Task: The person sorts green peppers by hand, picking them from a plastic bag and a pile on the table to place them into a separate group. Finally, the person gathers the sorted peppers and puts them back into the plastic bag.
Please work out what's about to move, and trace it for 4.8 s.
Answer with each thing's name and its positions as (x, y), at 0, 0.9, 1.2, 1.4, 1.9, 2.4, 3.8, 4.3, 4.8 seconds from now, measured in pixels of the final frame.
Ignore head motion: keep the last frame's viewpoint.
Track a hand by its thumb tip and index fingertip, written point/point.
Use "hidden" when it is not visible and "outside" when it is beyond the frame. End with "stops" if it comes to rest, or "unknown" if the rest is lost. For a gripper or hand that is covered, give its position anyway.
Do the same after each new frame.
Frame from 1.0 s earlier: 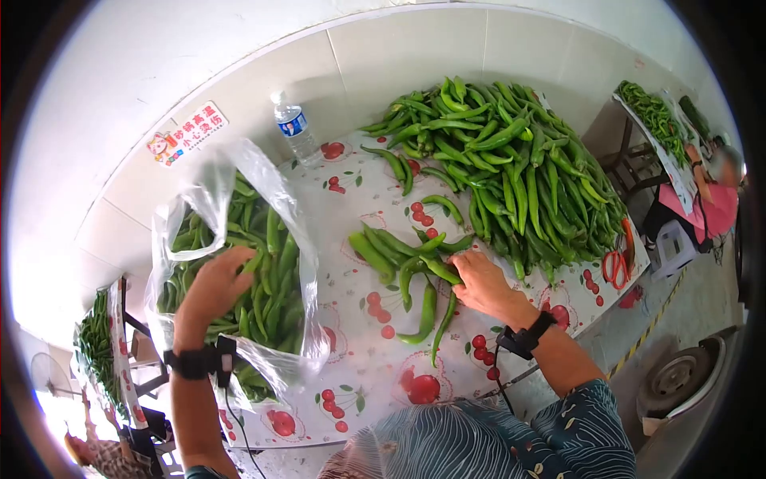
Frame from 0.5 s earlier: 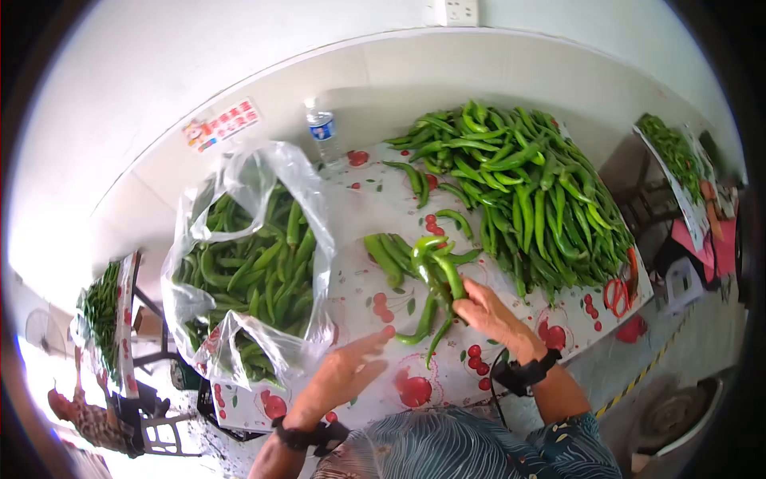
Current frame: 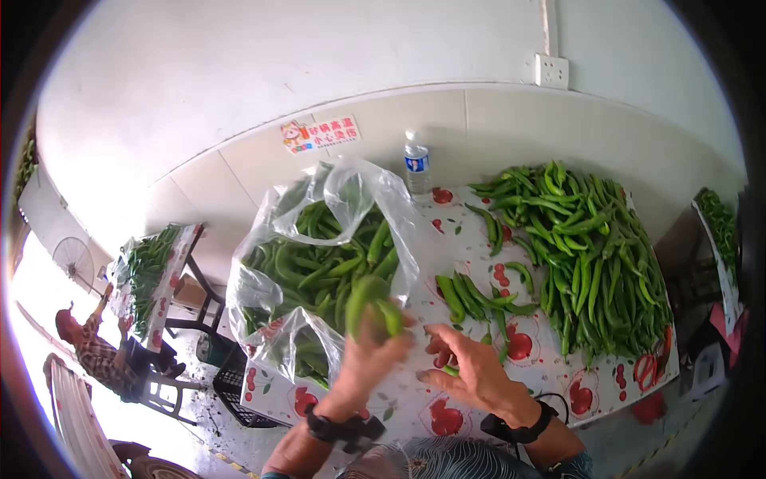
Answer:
curved green pepper: (524, 272) (524, 272) (524, 272) (524, 272) (524, 272) (524, 272) (505, 307) (500, 317) (500, 317)
left hand: (407, 337)/(394, 302) (322, 224)/(310, 200) (321, 215)/(326, 199) (323, 229)/(331, 216) (326, 285)/(325, 255) (332, 310)/(328, 263) (334, 308)/(327, 264) (318, 315)/(321, 290) (324, 334)/(324, 300)
right hand: (430, 372)/(428, 330) (506, 358)/(505, 352) (507, 356)/(507, 350) (509, 353)/(508, 349) (510, 353)/(509, 348) (510, 299)/(508, 292) (519, 335)/(520, 306) (516, 302)/(517, 277) (522, 279)/(524, 266)

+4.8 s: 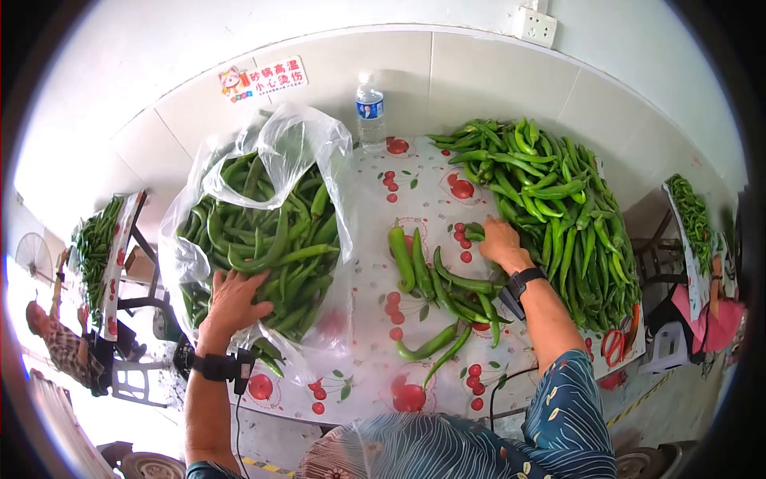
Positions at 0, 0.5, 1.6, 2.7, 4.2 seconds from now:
dark green pepper: (476, 231) (408, 263) hidden hidden hidden
bunch of long green peppers: (419, 269) (419, 269) (467, 285) (415, 298) (395, 288)
left hand: (267, 311)/(264, 271) (267, 309)/(265, 271) (263, 311)/(263, 274) (411, 317)/(433, 308) (413, 329)/(413, 295)
right hand: (486, 242)/(488, 228) (412, 278)/(412, 246) (481, 308)/(483, 271) (420, 347)/(437, 302) (403, 369)/(418, 310)

